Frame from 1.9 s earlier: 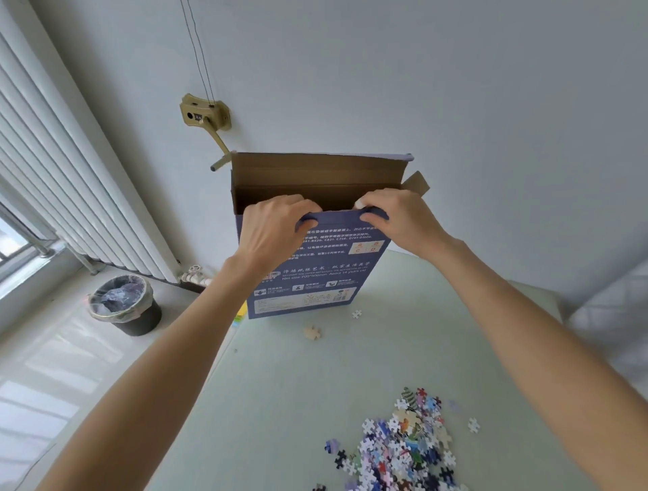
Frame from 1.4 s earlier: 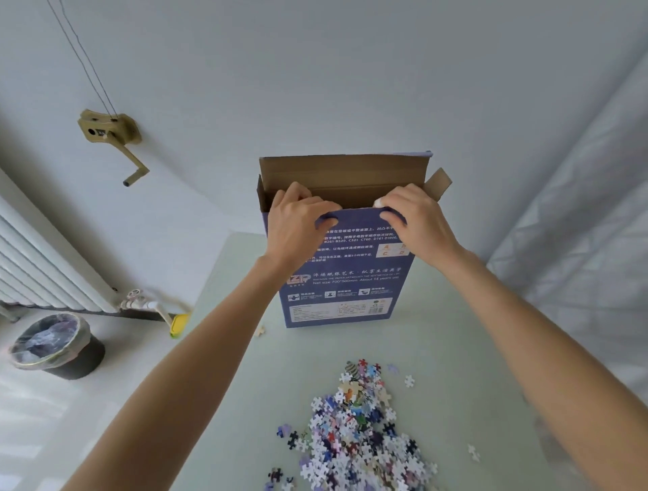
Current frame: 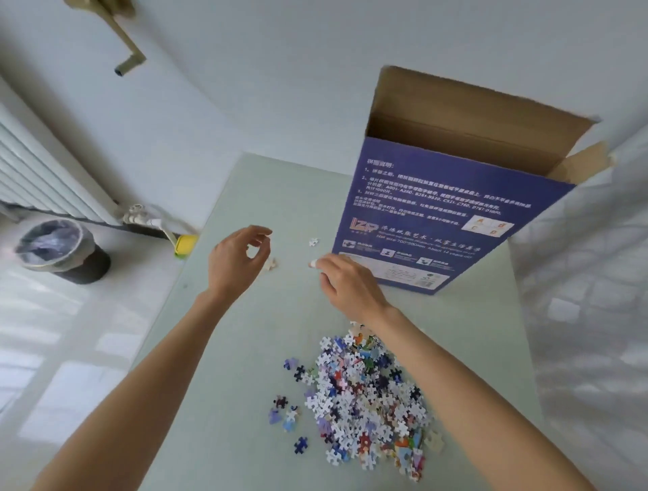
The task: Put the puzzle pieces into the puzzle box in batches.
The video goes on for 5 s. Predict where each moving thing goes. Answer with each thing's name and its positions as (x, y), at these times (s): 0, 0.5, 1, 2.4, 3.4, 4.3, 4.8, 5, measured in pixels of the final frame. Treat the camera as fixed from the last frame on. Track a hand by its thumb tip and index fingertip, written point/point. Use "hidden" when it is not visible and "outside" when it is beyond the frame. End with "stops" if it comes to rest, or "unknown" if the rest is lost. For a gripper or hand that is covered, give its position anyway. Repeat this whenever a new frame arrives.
pile of puzzle pieces: (364, 405) (364, 405) (357, 400) (377, 419) (435, 441) stops
handful of puzzle pieces: hidden hidden hidden (332, 367) (337, 359) (467, 147) (440, 141) (425, 143)
handful of puzzle pieces: hidden hidden hidden (366, 366) (382, 363) (523, 204) (501, 128) (494, 143)
left hand: (265, 239)/(269, 231) (267, 283)/(265, 260) (303, 344)/(306, 321) (334, 373)/(332, 355) (335, 366)/(334, 355) (476, 149)/(480, 129) (454, 148)/(448, 130) (443, 155)/(444, 136)
right hand: (322, 272)/(313, 265) (285, 257)/(305, 239) (330, 363)/(331, 350) (358, 377)/(364, 353) (377, 370)/(383, 360) (513, 204)/(525, 191) (495, 131)/(496, 111) (476, 148)/(479, 131)

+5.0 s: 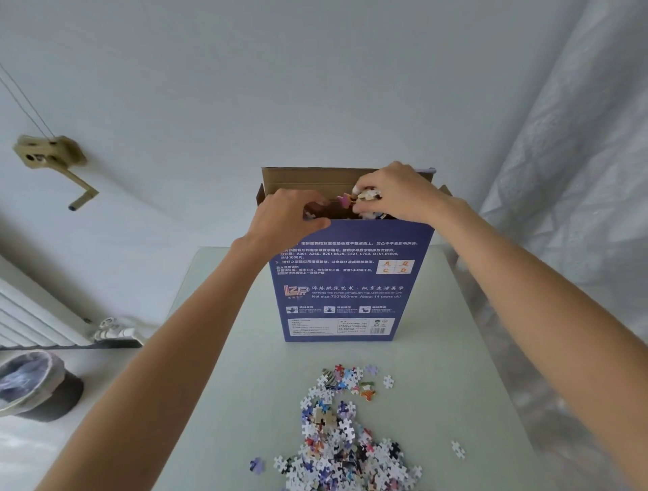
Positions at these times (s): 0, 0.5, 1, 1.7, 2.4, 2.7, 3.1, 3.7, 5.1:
pile of puzzle pieces: (342, 454) (342, 454) (342, 454) outside outside stops
handful of puzzle pieces: hidden hidden hidden hidden (322, 449) (325, 436) (316, 433) (314, 290) hidden
handful of puzzle pieces: hidden hidden hidden hidden (363, 450) (365, 445) (376, 434) (395, 196) hidden
left hand: (327, 218)/(326, 203) (320, 213)/(330, 207) (303, 345)/(302, 329) outside/(329, 413) (332, 451)/(327, 429) (339, 441)/(326, 427) (325, 436)/(315, 431) (330, 300)/(319, 286) (337, 245)/(341, 240)
right hand: (350, 208)/(353, 194) (348, 202)/(352, 197) (354, 356)/(350, 344) outside/(339, 426) (359, 464)/(358, 438) (364, 457)/(364, 436) (368, 444)/(366, 421) (385, 200)/(389, 177) (377, 253)/(376, 241)

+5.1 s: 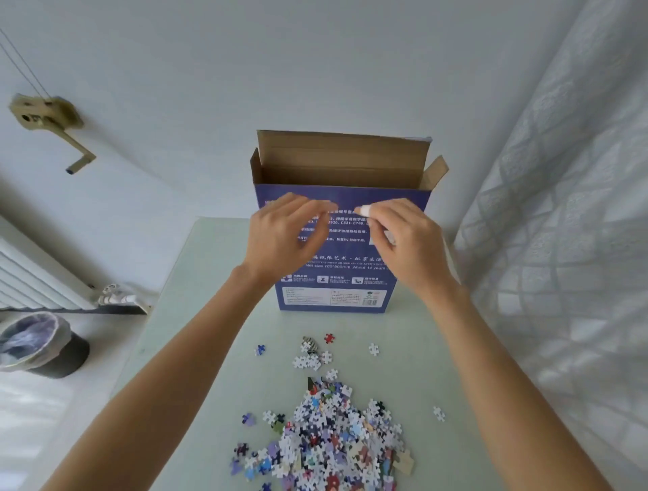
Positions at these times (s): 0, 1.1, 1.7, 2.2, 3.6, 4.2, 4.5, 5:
pile of puzzle pieces: (332, 440) (319, 458) (297, 471) (320, 405) stops
handful of puzzle pieces: hidden hidden (306, 432) (304, 420) (327, 173) hidden hidden hidden
handful of puzzle pieces: hidden hidden (328, 430) (333, 414) (369, 137) (341, 179) hidden hidden
left hand: (327, 211)/(332, 207) (317, 469)/(311, 407) (311, 445)/(312, 413) (303, 420)/(304, 407) (319, 171)/(325, 163) (310, 181)/(316, 181) (311, 194)/(312, 183) (277, 351)/(273, 330)
right hand: (368, 221)/(367, 209) (330, 455)/(347, 411) (317, 450)/(325, 408) (333, 421)/(330, 403) (351, 134)/(349, 124) (340, 172)/(336, 155) (348, 185)/(340, 175) (388, 377)/(388, 353)

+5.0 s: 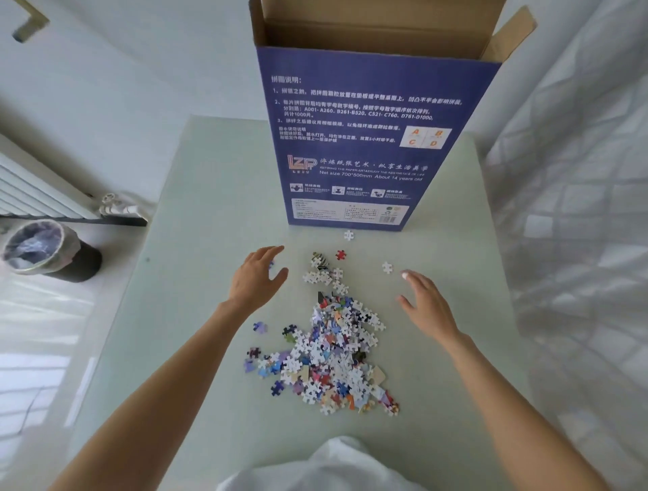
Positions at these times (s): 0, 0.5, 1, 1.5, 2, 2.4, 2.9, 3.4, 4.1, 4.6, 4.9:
pile of puzzle pieces: (332, 356) (332, 356) (321, 361) (338, 373) (332, 379) (325, 388) (339, 390) stops
handful of puzzle pieces: hidden hidden hidden hidden (313, 345) (317, 340) (319, 333) (319, 332) (297, 324) (318, 101) (362, 12)
handful of puzzle pieces: hidden hidden hidden hidden (340, 337) (335, 331) (355, 326) (366, 324) (370, 324) (414, 172) (442, 27)
left hand: (287, 266)/(282, 245) (286, 288)/(281, 264) (296, 325)/(292, 294) (319, 386)/(309, 320) (319, 367)/(313, 320) (327, 360)/(315, 314) (320, 341)/(315, 320) (317, 339)/(317, 318) (302, 324)/(306, 315) (325, 104)/(334, 87) (365, 19)/(378, 5)
right hand: (400, 295)/(403, 273) (336, 294)/(332, 276) (307, 318)/(302, 296) (354, 386)/(370, 328) (332, 365)/(341, 317) (330, 347)/(332, 315) (352, 334)/(358, 313) (361, 332)/(367, 310) (367, 332)/(371, 311) (408, 178)/(413, 154) (438, 37)/(448, 15)

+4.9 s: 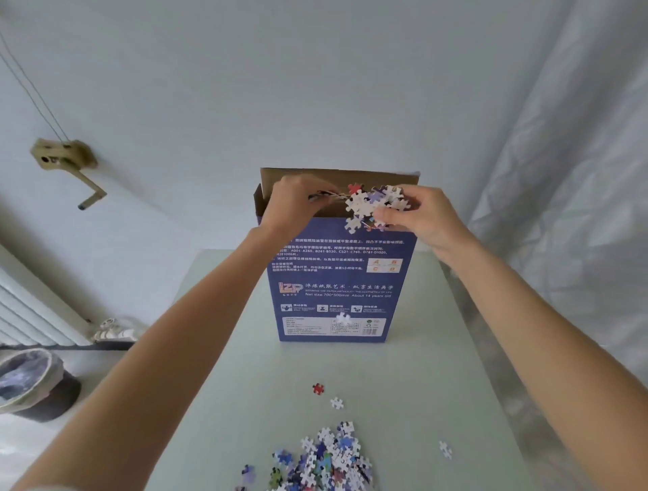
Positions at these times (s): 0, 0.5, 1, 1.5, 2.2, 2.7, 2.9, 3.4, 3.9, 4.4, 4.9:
pile of puzzle pieces: (326, 466) (326, 466) (326, 466) (326, 466) outside outside outside outside (328, 488) outside outside
handful of puzzle pieces: (375, 206) (352, 200) hidden hidden hidden hidden hidden hidden hidden hidden hidden
left hand: (328, 199)/(336, 192) (328, 208)/(329, 205) (320, 211)/(325, 208) (305, 378)/(310, 366) (285, 489)/(264, 451) outside/(296, 454) outside/(314, 455) outside outside/(293, 470) outside/(303, 472) outside/(301, 477)
right hand: (373, 212)/(378, 199) (348, 203)/(353, 196) (343, 194)/(340, 191) (389, 406)/(388, 384) (322, 378)/(326, 350) (320, 477)/(313, 442) (375, 463)/(370, 441) outside/(370, 476) outside/(344, 461) outside/(327, 457) (336, 477)/(336, 456)

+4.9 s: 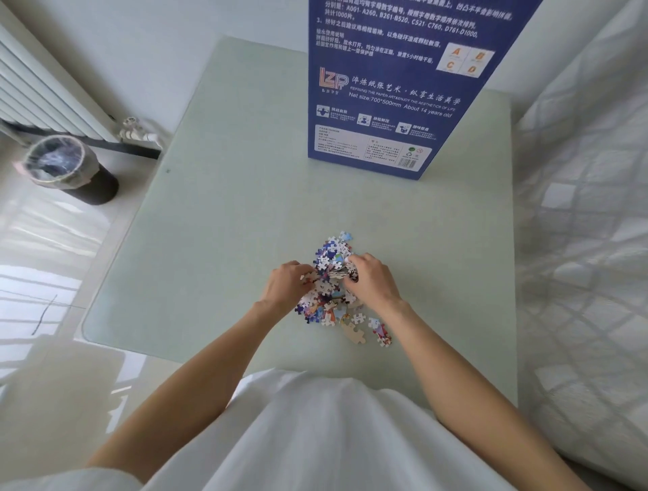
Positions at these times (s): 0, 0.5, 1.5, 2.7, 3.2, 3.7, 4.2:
handful of puzzle pieces: (311, 276) (317, 285) (303, 258) outside hidden hidden hidden
handful of puzzle pieces: (346, 271) (339, 284) (357, 253) outside hidden hidden hidden
left hand: (313, 281)/(315, 269) (325, 301)/(317, 266) (315, 261)/(311, 258) outside outside (346, 140)/(352, 129) (336, 303)/(328, 246)
right hand: (345, 274)/(348, 261) (332, 299)/(339, 264) (349, 254)/(355, 241) outside outside (388, 195)/(380, 187) (334, 296)/(350, 269)

